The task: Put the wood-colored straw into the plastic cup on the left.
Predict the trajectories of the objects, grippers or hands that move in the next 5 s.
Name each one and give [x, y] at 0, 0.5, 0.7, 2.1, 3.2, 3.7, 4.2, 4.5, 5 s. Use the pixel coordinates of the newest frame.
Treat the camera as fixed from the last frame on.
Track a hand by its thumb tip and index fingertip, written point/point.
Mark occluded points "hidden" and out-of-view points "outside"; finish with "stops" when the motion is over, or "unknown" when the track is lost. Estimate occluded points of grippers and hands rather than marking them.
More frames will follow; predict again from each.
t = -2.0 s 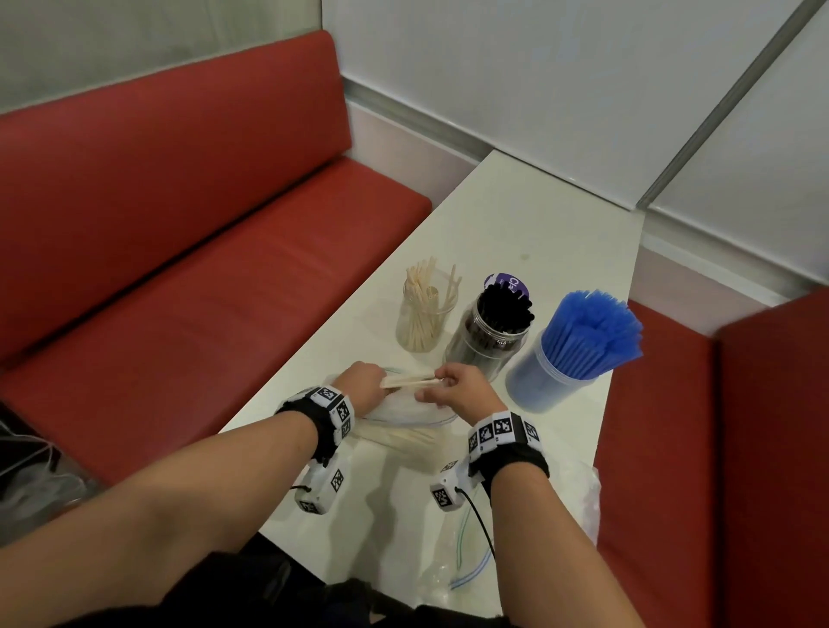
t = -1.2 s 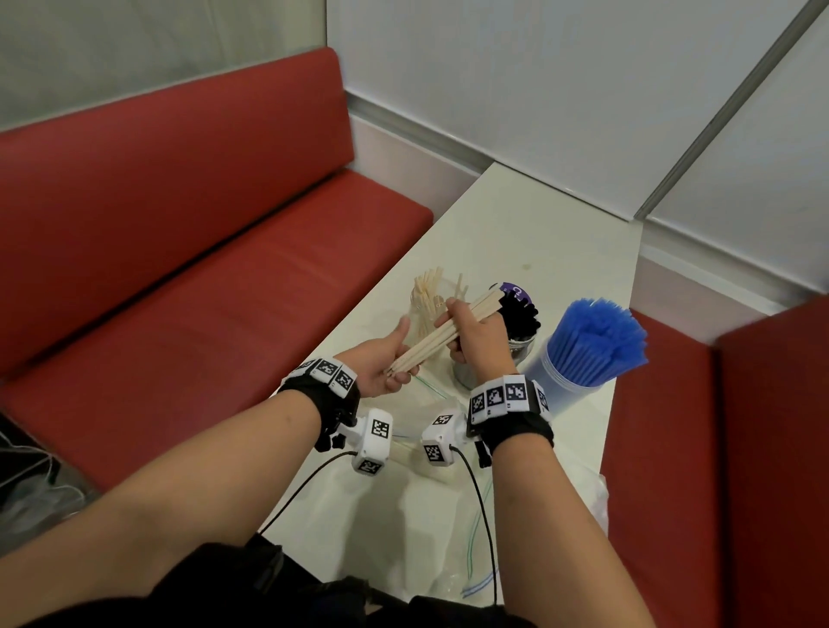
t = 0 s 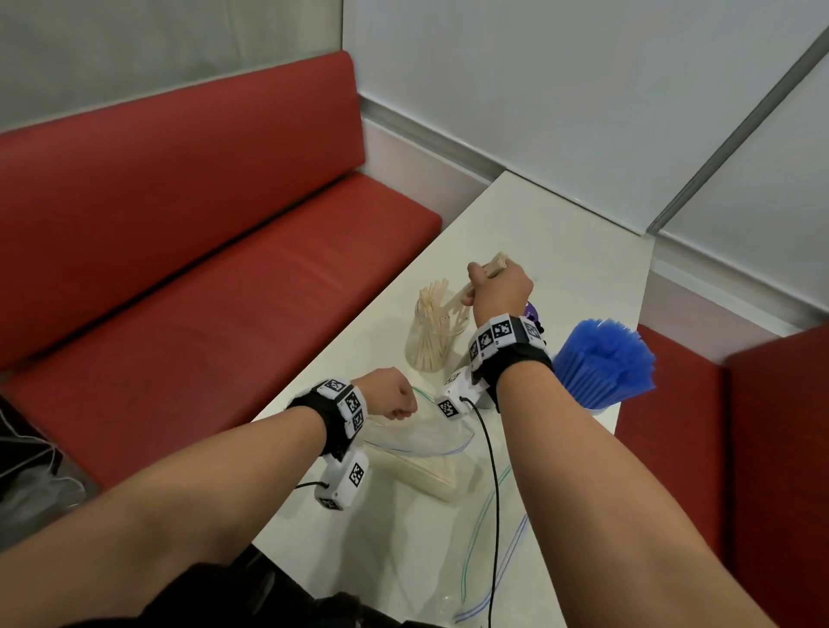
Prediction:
bunch of wood-colored straws: hidden hidden hidden [406, 438] [436, 388] [451, 371] [464, 314] [446, 334] [493, 278]
left hand: [410, 405]/[410, 412] [395, 414]/[400, 401] [394, 430]/[391, 420] [375, 438]/[384, 426] [444, 397]/[429, 407] [474, 366]/[459, 381] [442, 329]/[457, 346] [436, 363]/[426, 375] [417, 392]/[415, 406]
right hand: [474, 267]/[480, 278] [451, 289]/[476, 274] [479, 288]/[490, 271] [425, 469]/[434, 421] [431, 440]/[451, 407] [454, 323]/[435, 346] [452, 255]/[457, 298] [427, 312]/[438, 338] [491, 265]/[488, 268]

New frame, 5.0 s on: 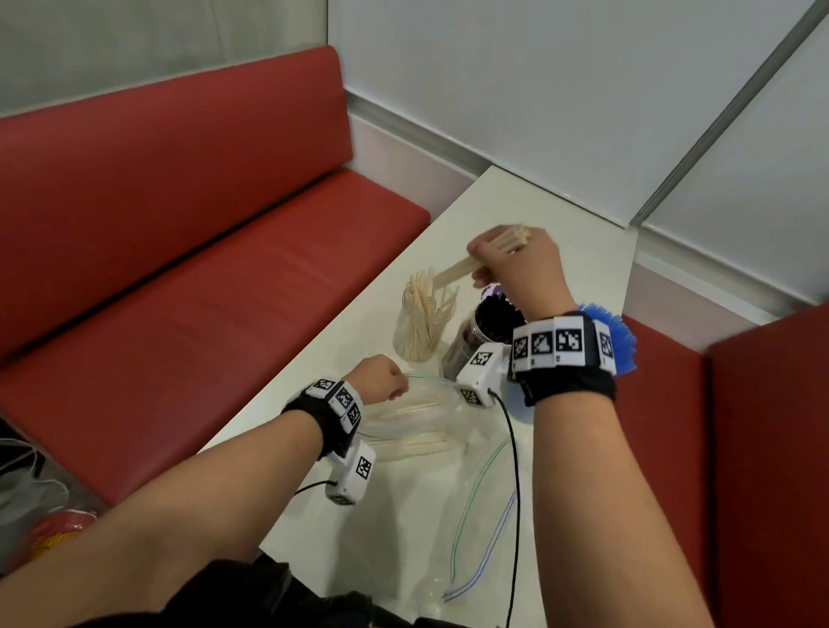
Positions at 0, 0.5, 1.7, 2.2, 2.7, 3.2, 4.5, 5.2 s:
bunch of wood-colored straws: [477, 260] [447, 277] hidden hidden hidden hidden hidden hidden
bunch of wood-colored straws: hidden hidden hidden [404, 427] [415, 391] [466, 333] [446, 312] [465, 288]
left hand: [405, 378]/[403, 393] [390, 413]/[391, 408] [400, 422]/[389, 410] [385, 421]/[385, 424] [395, 405]/[405, 393] [459, 380]/[453, 375] [431, 324]/[437, 340] [419, 335]/[435, 352]
right hand: [475, 247]/[471, 251] [443, 273]/[445, 278] [409, 268]/[421, 243] [421, 415]/[413, 416] [413, 407]/[431, 371] [468, 281]/[467, 318] [424, 268]/[442, 305] [457, 275]/[453, 280]

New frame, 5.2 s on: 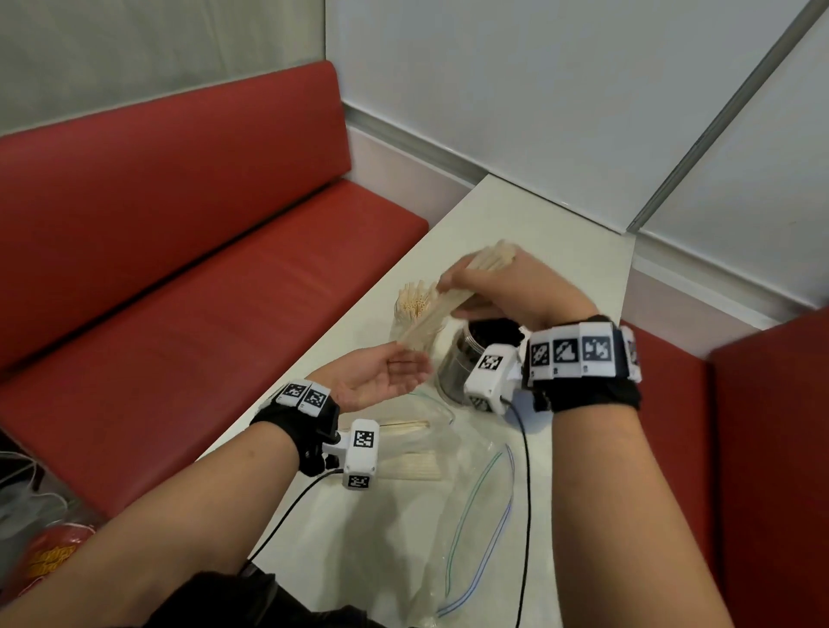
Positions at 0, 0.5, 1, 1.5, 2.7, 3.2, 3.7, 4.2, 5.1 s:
bunch of wood-colored straws: [453, 297] [451, 274] hidden hidden hidden hidden hidden hidden hidden
bunch of wood-colored straws: hidden hidden hidden hidden [421, 401] [490, 335] [477, 330] [440, 338] hidden
left hand: [411, 344]/[428, 361] [398, 413]/[399, 409] [387, 426]/[388, 422] [380, 417]/[383, 418] [429, 415]/[424, 424] [448, 315]/[445, 364] [444, 320]/[454, 360] [407, 351]/[419, 376] [378, 418]/[375, 410]
right hand: [445, 284]/[441, 289] [442, 265]/[441, 275] [432, 258]/[431, 251] [399, 299]/[416, 272] [403, 413]/[398, 394] [526, 276]/[504, 304] [474, 281]/[465, 323] [432, 331]/[433, 337] [412, 269]/[421, 260]

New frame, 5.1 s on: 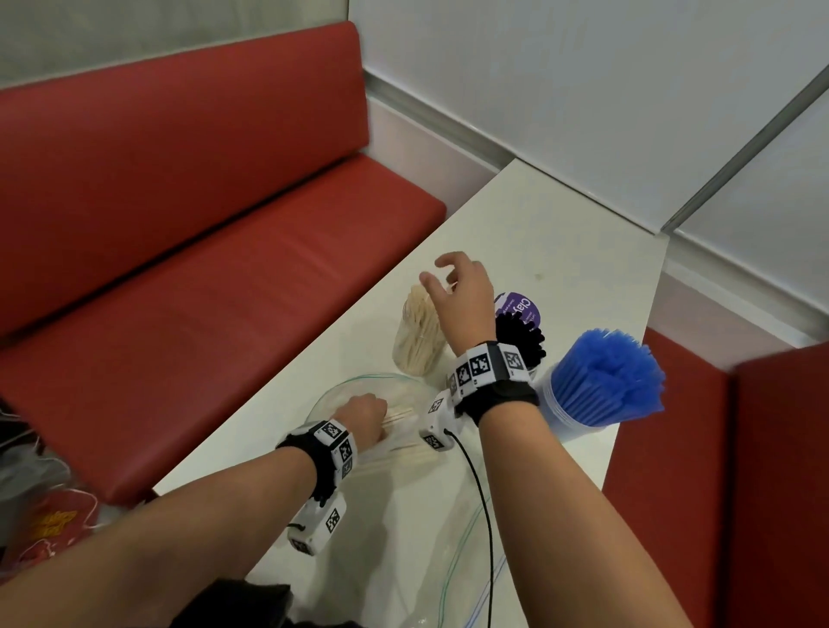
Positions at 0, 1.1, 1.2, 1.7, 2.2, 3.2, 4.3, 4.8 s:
bunch of wood-colored straws: hidden [391, 400] [401, 403] [433, 373] [418, 368] [455, 267] hidden hidden
left hand: [379, 425]/[376, 416] [399, 409]/[381, 428] [415, 413]/[417, 423] [411, 353]/[414, 405] [401, 358]/[401, 375] [366, 424]/[358, 410] [360, 429]/[354, 419] [383, 421]/[371, 409]
right hand: [426, 273]/[437, 263] [415, 382]/[417, 379] [391, 395]/[389, 396] [462, 326]/[443, 352] [418, 344]/[415, 365] [451, 256]/[450, 270] [405, 311]/[441, 276] [402, 297]/[427, 269]

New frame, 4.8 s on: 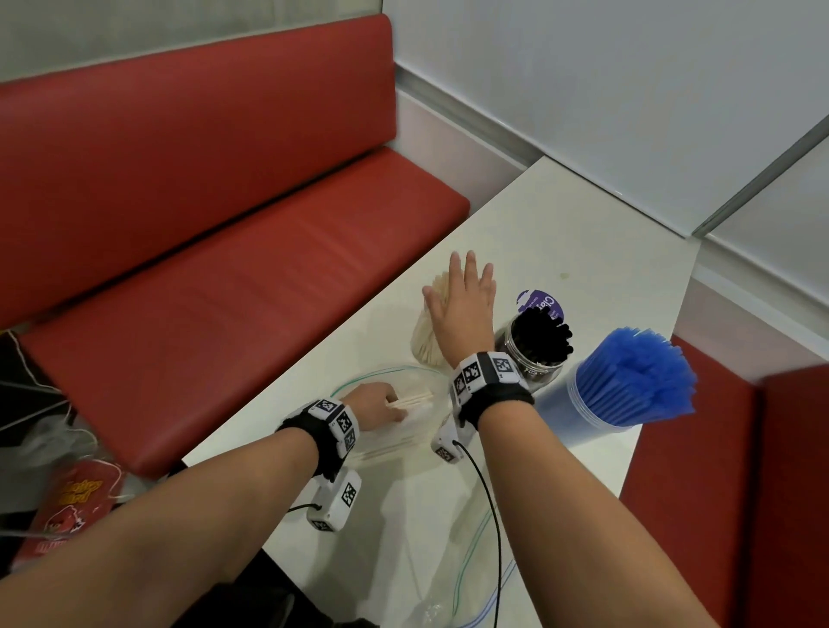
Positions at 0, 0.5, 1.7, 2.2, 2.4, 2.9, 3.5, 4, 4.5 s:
bunch of wood-colored straws: [404, 401] [403, 403] [451, 319] [462, 285] [443, 296] [441, 301] [486, 279] hidden hidden
left hand: [404, 409]/[392, 397] [407, 415]/[392, 421] [441, 291]/[430, 353] [403, 301]/[427, 330] [422, 297]/[441, 322] [417, 310]/[405, 322] [391, 394]/[390, 402] [393, 410]/[387, 398] [381, 416]/[380, 409]
right hand: [431, 286]/[457, 260] [412, 425]/[404, 434] [471, 286]/[447, 317] [466, 256]/[446, 288] [435, 272]/[424, 297] [428, 284]/[429, 291] [493, 262]/[493, 271] [459, 271]/[479, 247] [437, 313]/[456, 280]

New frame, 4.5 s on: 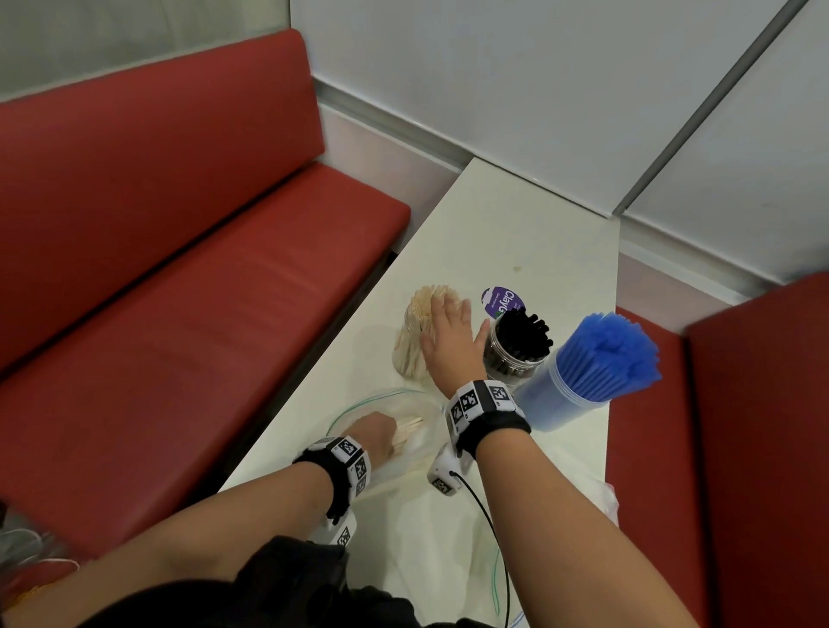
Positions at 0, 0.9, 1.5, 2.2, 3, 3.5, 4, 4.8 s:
bunch of wood-colored straws: hidden [414, 448] [446, 419] [492, 352] [488, 347] [451, 386] [475, 301] hidden
left hand: [383, 440]/[380, 433] [414, 460]/[399, 454] [456, 440]/[464, 427] [452, 362]/[471, 383] [449, 356]/[463, 381] [421, 398]/[420, 410] [403, 424]/[401, 428] [379, 444]/[380, 431]
right hand: [426, 332]/[437, 296] [439, 464]/[426, 469] [438, 388]/[428, 409] [475, 317]/[481, 337] [456, 322]/[468, 364] [444, 387]/[444, 386] [471, 293]/[468, 293] [425, 323]/[437, 290]

